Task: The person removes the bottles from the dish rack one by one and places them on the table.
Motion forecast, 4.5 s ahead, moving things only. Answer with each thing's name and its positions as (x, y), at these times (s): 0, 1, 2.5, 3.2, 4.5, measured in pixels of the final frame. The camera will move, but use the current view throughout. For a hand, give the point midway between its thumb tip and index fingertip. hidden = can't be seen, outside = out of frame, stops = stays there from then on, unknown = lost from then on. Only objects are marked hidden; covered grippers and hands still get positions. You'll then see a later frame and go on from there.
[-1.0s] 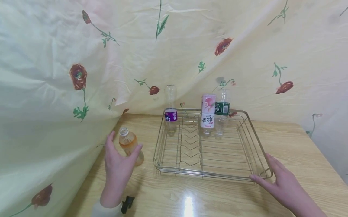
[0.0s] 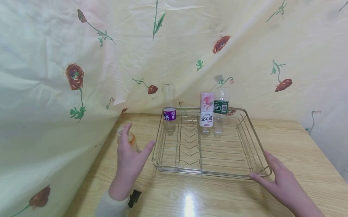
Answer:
left hand: (148, 131) (161, 124) (172, 113) (175, 111) (175, 110)

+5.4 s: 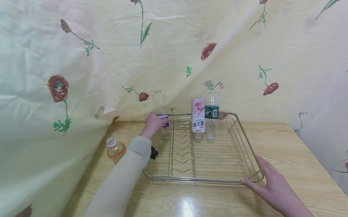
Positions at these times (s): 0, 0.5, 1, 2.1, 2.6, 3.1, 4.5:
clear plastic bottle with purple label: (162, 116) (162, 117) (163, 117) (163, 113) (166, 114) (167, 114) (176, 122)
left hand: (169, 118) (170, 117) (170, 117) (169, 112) (171, 113) (173, 113) (181, 126)

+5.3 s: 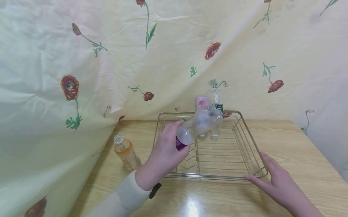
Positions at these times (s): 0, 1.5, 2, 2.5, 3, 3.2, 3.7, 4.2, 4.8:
clear plastic bottle with purple label: (190, 130) (199, 142) (201, 145) (201, 148) (203, 151) (204, 153) (207, 158) (210, 161) (212, 163)
left hand: (192, 134) (196, 146) (198, 148) (199, 149) (202, 152) (204, 153) (208, 156) (212, 157) (213, 159)
right hand: (261, 163) (260, 161) (260, 160) (255, 159) (251, 159) (248, 159) (238, 159) (229, 160) (225, 162)

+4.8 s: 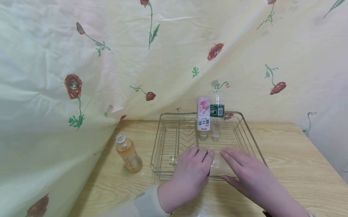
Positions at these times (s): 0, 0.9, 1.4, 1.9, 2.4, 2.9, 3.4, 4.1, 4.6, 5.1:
clear plastic bottle with purple label: (214, 163) (218, 162) (223, 158) (227, 154) (234, 151) (242, 149) (250, 146) (259, 144) (267, 143) (271, 142)
left hand: (215, 160) (216, 159) (209, 155) (204, 153) (192, 154) (180, 155) (172, 158) (167, 160) stops
right hand: (227, 163) (232, 161) (237, 159) (243, 157) (249, 154) (257, 152) (266, 151) (271, 151) (278, 150) (281, 150)

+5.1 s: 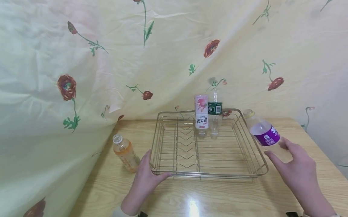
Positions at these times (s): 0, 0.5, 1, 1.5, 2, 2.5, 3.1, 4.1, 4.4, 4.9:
clear plastic bottle with purple label: (269, 139) (274, 140) (275, 142) (280, 146) stops
right hand: (279, 146) (278, 150) (279, 151) (278, 153) (278, 154) (279, 154) (286, 148) (304, 139) (307, 137) (314, 133)

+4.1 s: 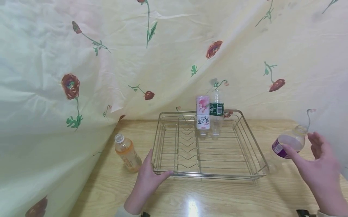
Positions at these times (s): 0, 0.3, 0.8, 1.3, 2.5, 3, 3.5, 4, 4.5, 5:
right hand: (306, 140) (309, 138) (316, 134) (303, 128) (260, 116) (252, 113) (246, 108) (239, 110) (234, 112) (228, 115)

